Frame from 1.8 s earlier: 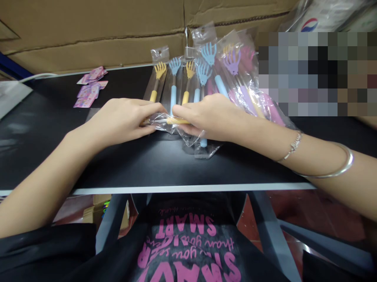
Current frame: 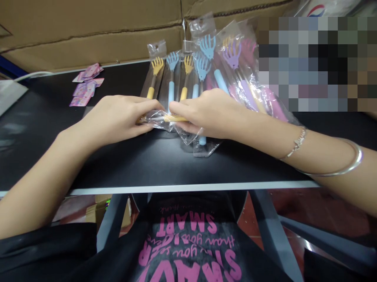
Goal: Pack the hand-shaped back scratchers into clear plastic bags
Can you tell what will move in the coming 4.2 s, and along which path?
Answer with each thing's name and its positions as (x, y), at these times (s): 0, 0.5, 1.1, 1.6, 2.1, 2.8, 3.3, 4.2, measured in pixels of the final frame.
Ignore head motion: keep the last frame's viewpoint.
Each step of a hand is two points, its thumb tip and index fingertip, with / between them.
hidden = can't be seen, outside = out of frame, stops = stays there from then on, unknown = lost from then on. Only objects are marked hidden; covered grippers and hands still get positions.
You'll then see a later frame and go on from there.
yellow hand-shaped back scratcher: (167, 118) (166, 118) (167, 118) (167, 118) (168, 118) (163, 114) (156, 114) (149, 107)
clear plastic bag: (153, 120) (152, 120) (153, 120) (153, 120) (152, 120) (148, 116) (144, 114) (140, 108)
left hand: (157, 122)/(157, 115) (153, 121)/(156, 114) (155, 121)/(156, 115) (155, 121)/(157, 114) (154, 120)/(159, 115) (153, 115)/(161, 109) (153, 116)/(161, 110) (147, 112)/(157, 105)
right hand: (178, 121)/(174, 110) (176, 121)/(172, 108) (177, 122)/(173, 109) (178, 120)/(174, 109) (178, 120)/(177, 114) (177, 120)/(178, 111) (165, 116)/(172, 113) (199, 98)/(174, 104)

